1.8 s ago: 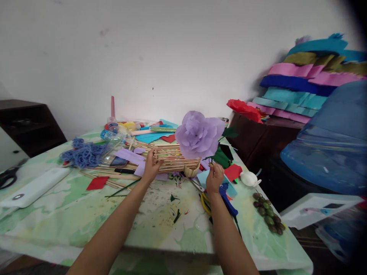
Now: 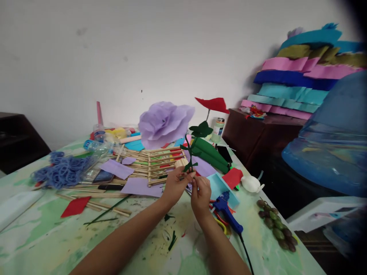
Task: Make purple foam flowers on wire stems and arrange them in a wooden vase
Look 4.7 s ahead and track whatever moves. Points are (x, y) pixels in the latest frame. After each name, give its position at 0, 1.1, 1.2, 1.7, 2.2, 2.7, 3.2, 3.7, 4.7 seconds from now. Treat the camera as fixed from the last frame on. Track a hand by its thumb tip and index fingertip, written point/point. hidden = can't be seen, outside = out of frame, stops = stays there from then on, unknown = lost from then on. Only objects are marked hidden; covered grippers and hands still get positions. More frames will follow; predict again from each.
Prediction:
purple flower on green wire stem: (165, 125) (165, 119) (171, 113) (181, 113) (182, 116) (180, 115) (178, 110) (179, 111) (173, 111)
red flower on green wire stem: (213, 105) (221, 115) (216, 115) (222, 116) (221, 120) (217, 119) (223, 110) (219, 105) (218, 112)
left hand: (194, 174)/(195, 170) (195, 174)/(195, 173) (194, 173)/(194, 172) (192, 171)/(192, 171) (192, 171)/(192, 174) (192, 170)/(192, 172) (192, 171)/(192, 176) (191, 170)/(190, 174) (185, 168)/(186, 170)
right hand: (194, 179)/(189, 177) (198, 167)/(195, 171) (198, 166)/(195, 171) (194, 162)/(192, 165) (198, 162)/(195, 165) (230, 161)/(224, 164) (194, 155)/(190, 152) (193, 149)/(194, 152) (203, 136)/(200, 143)

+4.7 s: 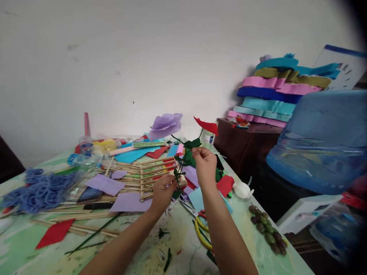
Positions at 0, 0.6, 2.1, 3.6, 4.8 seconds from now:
purple flower on green wire stem: (166, 125) (165, 124) (157, 122) (158, 120) (147, 111)
red flower on green wire stem: (207, 126) (207, 127) (196, 120) (191, 110) (167, 98)
left hand: (178, 180)/(180, 182) (179, 180)/(180, 182) (175, 175)/(177, 174) (173, 172)/(173, 175) (158, 163)/(156, 164)
right hand: (194, 148)/(192, 155) (194, 147)/(196, 140) (184, 169)/(182, 169) (170, 163)/(171, 167) (181, 161)/(184, 165)

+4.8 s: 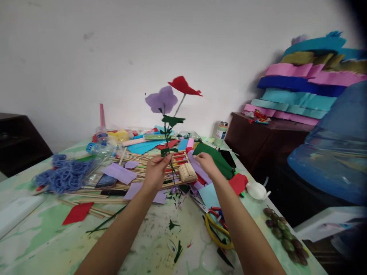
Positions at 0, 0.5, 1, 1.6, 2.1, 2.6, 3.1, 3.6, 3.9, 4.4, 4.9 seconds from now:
wooden stick frame with attached vase: (175, 170) hidden hidden (173, 173) (171, 181) (174, 180) (174, 179) (173, 179) stops
purple flower on green wire stem: (162, 101) (130, 107) (112, 104) (169, 120) (191, 148) (190, 147) (194, 144) (205, 142) (198, 134) (226, 142) (223, 142)
red flower on green wire stem: (184, 86) (163, 92) (151, 90) (178, 104) (199, 128) (207, 132) (210, 130) (176, 121) (171, 122) (209, 148) (204, 166)
left hand: (172, 157)/(169, 158) (161, 151)/(159, 153) (157, 149)/(156, 151) (188, 172)/(187, 175) (194, 185)/(197, 185) (193, 184)/(198, 184) (193, 183)/(197, 183) (188, 180)/(191, 182) (187, 181)/(190, 182) (185, 181)/(190, 180) (179, 183)/(184, 186)

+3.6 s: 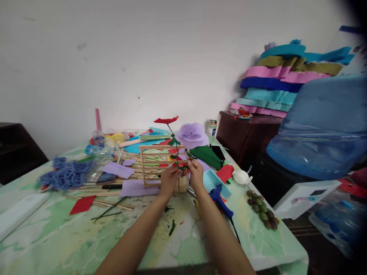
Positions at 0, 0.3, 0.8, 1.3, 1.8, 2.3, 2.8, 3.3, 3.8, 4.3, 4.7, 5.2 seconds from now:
purple flower on green wire stem: (192, 136) (186, 130) (209, 135) (207, 135) (204, 136) (199, 134) (198, 135) (197, 135) (195, 134) stops
red flower on green wire stem: (166, 120) (162, 120) (196, 141) (193, 157) (183, 127) (174, 131) (153, 135) (171, 146) (135, 145) (150, 135) (156, 133) (151, 135)
left hand: (179, 170)/(182, 172) (179, 170)/(181, 171) (177, 171)/(181, 169) (172, 173)/(176, 175) (174, 172)/(175, 173) (172, 172)/(173, 174) (174, 171)/(174, 174) (174, 171)/(175, 172) (177, 171)/(173, 173) (177, 170)/(176, 170) stops

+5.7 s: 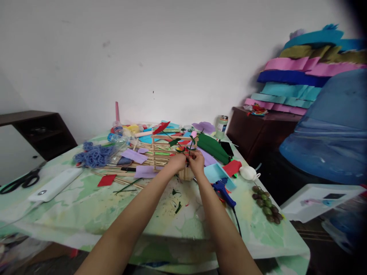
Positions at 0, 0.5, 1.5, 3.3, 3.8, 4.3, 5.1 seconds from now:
wooden stick frame with attached vase: (171, 153) (173, 158) (171, 154) (169, 124) (167, 129) (163, 130) (164, 131)
purple flower on green wire stem: (204, 128) (204, 128) (205, 128) (187, 105) (188, 111) (183, 112) (187, 114)
red flower on green wire stem: (161, 128) (161, 128) (165, 127) (162, 102) (160, 110) (155, 112) (155, 112)
left hand: (187, 163)/(185, 162) (165, 152)/(165, 155) (164, 132)/(158, 125) (159, 104)/(156, 104) (159, 112)/(158, 111) (154, 114)/(153, 113) (154, 114)/(152, 113)
right hand: (188, 155)/(186, 153) (188, 155)/(187, 155) (188, 154)/(187, 154) (175, 120)/(176, 123) (176, 128)/(175, 128) (172, 130)/(171, 129) (175, 129)/(173, 128)

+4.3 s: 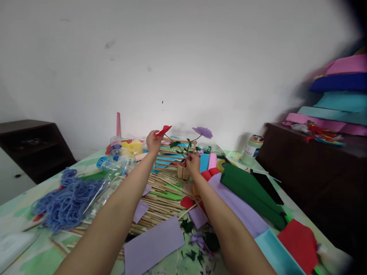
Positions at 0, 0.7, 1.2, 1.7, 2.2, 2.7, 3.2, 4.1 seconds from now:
wooden stick frame with attached vase: (174, 157) (174, 157) (174, 157) (175, 155) (175, 156) (175, 155) (163, 142) (150, 165)
purple flower on green wire stem: (202, 132) (208, 135) (210, 136) (214, 138) (218, 143) (213, 138) (210, 119) (199, 131)
red flower on green wire stem: (164, 131) (164, 130) (161, 131) (160, 132) (158, 132) (157, 132) (136, 112) (123, 126)
left hand: (162, 133)/(160, 132) (162, 134)/(159, 131) (162, 136)/(159, 133) (161, 140)/(157, 136) (159, 144)/(156, 140) (158, 143)/(159, 147) (142, 128)/(142, 133) (130, 144)/(130, 151)
right hand: (186, 156)/(185, 155) (191, 155)/(187, 152) (194, 157)/(190, 154) (194, 155)/(194, 155) (191, 156)/(191, 156) (188, 154)/(189, 155) (184, 145)/(180, 140) (176, 159)/(175, 156)

